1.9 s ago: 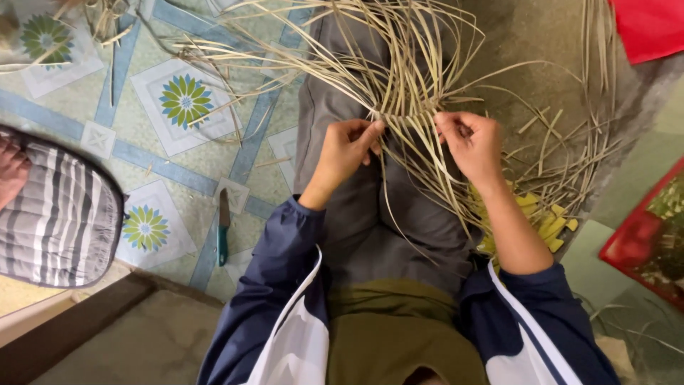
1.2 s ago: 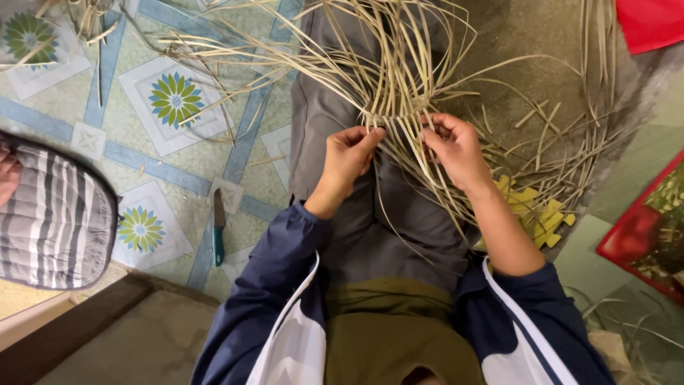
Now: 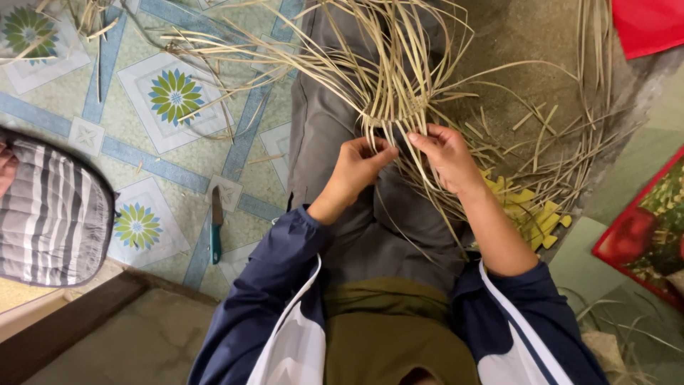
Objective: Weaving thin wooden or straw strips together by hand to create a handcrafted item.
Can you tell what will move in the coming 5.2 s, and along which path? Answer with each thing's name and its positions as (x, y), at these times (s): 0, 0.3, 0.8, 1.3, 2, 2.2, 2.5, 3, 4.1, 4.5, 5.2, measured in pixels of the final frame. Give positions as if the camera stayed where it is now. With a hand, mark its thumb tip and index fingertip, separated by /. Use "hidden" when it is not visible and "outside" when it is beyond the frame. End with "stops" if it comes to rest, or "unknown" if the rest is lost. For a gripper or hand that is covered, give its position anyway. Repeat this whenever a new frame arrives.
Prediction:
woven bundle of straw strips: (394, 111) (400, 110) (405, 100) (399, 99) (400, 104) (398, 105) (395, 106) (393, 101) (395, 103) (401, 104) (407, 106)
left hand: (397, 149)/(392, 151) (384, 128)/(379, 119) (409, 117)/(404, 117) (396, 107)/(394, 108) (400, 143)/(403, 139) (401, 148)/(407, 143) (405, 150)/(405, 150) (395, 121)/(392, 113) (380, 121)/(374, 119) (390, 122)/(382, 119) (394, 127)/(390, 119)
right hand: (407, 139)/(409, 133) (404, 140)/(404, 136) (412, 154)/(417, 136) (596, 184)/(509, 182) (445, 112)/(443, 103) (433, 123)/(433, 117) (422, 130)/(424, 117) (410, 124)/(408, 115) (410, 122)/(409, 119) (407, 131)/(405, 125) (404, 127)/(411, 131)

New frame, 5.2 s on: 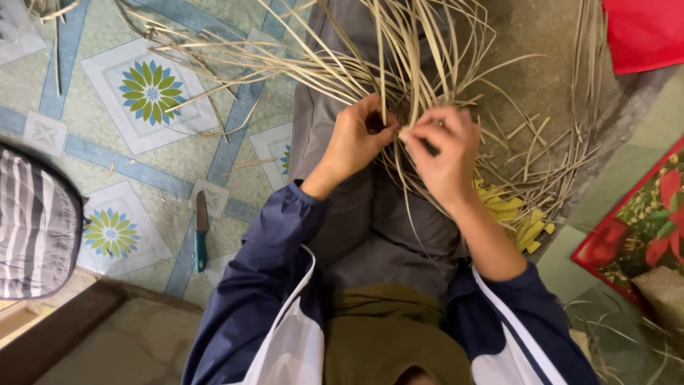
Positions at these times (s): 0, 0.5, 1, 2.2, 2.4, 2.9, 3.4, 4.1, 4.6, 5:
woven bundle of straw strips: (408, 111) (412, 116) (410, 117) (404, 108) (404, 110) (408, 126) (404, 121) stops
left hand: (395, 131)/(391, 123) (391, 141)/(397, 126) (391, 142)/(394, 125) (400, 137)/(391, 123) (401, 137)/(392, 121) (395, 137)/(385, 120) (391, 140)/(386, 124) (393, 142)/(385, 126) (397, 148)/(392, 127) (403, 148)/(398, 138)
right hand: (403, 132)/(411, 136) (401, 139)/(402, 148) (406, 138)/(405, 140) (401, 132)/(407, 125) (399, 133)/(408, 128) (396, 150)/(396, 157) (405, 155)/(397, 150) (409, 144)/(404, 148) (408, 144)/(406, 137) (408, 143)/(410, 125)

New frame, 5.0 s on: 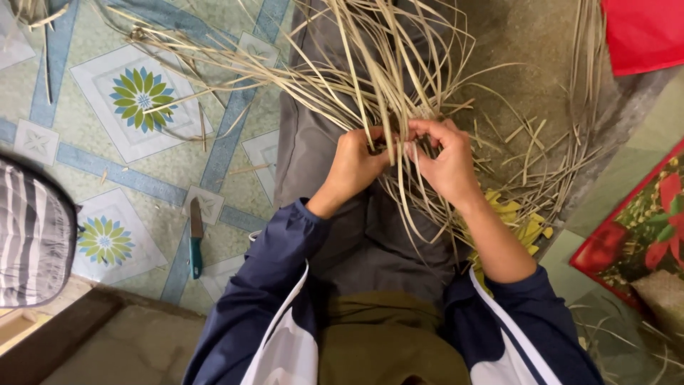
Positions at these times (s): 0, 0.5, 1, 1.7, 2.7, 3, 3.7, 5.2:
woven bundle of straw strips: (401, 120) (404, 121) (403, 128) (403, 128) (406, 127) (413, 136) (416, 135) (397, 129)
left hand: (400, 153)/(394, 142) (392, 150)/(394, 145) (391, 167)/(393, 155) (398, 157)/(392, 150) (406, 156)/(399, 154) (407, 165)/(402, 161) (410, 158)/(406, 153) (391, 153)/(390, 144)
right hand: (405, 147)/(406, 129) (405, 156)/(403, 159) (403, 155)/(405, 155) (403, 167)/(404, 168) (409, 146)/(412, 149) outside/(656, 95) (441, 175)/(441, 167) (401, 152)/(406, 142)

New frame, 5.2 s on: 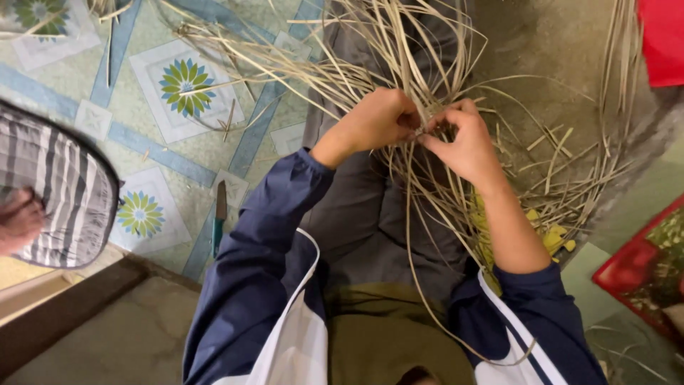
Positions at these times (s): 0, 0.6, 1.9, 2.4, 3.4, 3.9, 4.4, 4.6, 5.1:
left hand: (413, 138)/(413, 130) (412, 153)/(429, 132) (412, 135)/(408, 128) (410, 135)/(406, 132) (407, 135)/(400, 133) (403, 141)/(396, 133) (408, 138)/(396, 121) (406, 144)/(397, 126) (408, 145)/(396, 123)
right hand: (424, 139)/(429, 130) (414, 110)/(417, 111) (411, 130)/(427, 115) (413, 133)/(430, 116) (413, 121)/(423, 127) (410, 142)/(417, 152) (409, 143)/(415, 151) (413, 130)/(421, 136) (410, 134)/(417, 130)

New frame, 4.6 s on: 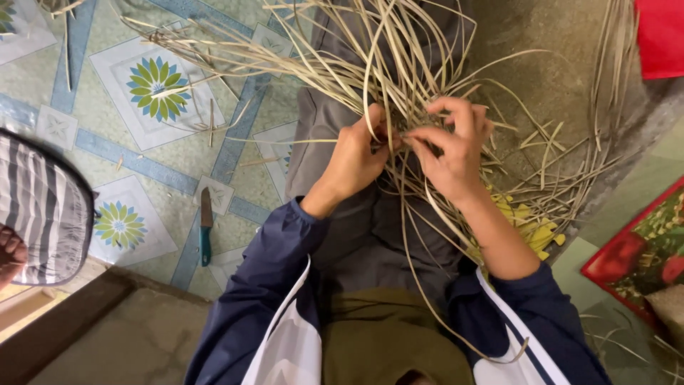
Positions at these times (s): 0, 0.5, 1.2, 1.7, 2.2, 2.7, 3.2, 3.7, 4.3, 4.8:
woven bundle of straw strips: (410, 115) (406, 117) (407, 119) (408, 117) (404, 118) (407, 119) (404, 120) (404, 118) (391, 110) (404, 119)
left hand: (398, 147)/(389, 129) (401, 148)/(388, 126) (398, 148)/(394, 129) (395, 146)/(387, 126) (398, 146)/(388, 121) (394, 150)/(385, 124) (405, 148)/(390, 119) (403, 145)/(388, 113) (404, 147)/(379, 114) (407, 149)/(378, 107)
right hand: (406, 131)/(414, 138) (402, 135)/(409, 132) (407, 145)/(412, 141) (402, 156)/(407, 163) (403, 143)/(409, 148) (409, 142)/(414, 135) (396, 153)/(404, 158) (401, 152)/(409, 162) (390, 146)/(394, 131) outside

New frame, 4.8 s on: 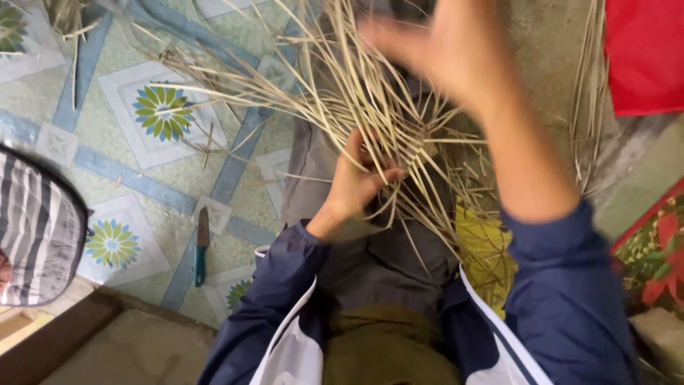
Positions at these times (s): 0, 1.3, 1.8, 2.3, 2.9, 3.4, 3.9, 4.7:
woven bundle of straw strips: (406, 144) (408, 132) (408, 136) (415, 158) (407, 141) (403, 135) (387, 145) (391, 138)
left hand: (409, 171)/(382, 132) (412, 162)/(388, 127) (408, 160)/(389, 129) (364, 153)/(344, 144) (388, 161)/(397, 151) (414, 159)/(413, 154) (335, 138)/(352, 147) (392, 153)/(382, 154)
right hand: (365, 24)/(413, 10) (421, 215)/(428, 204) (452, 289)/(431, 270) outside (417, 190)/(422, 189) (432, 159)/(425, 152) (381, 166)/(399, 152) (373, 160)/(406, 130)

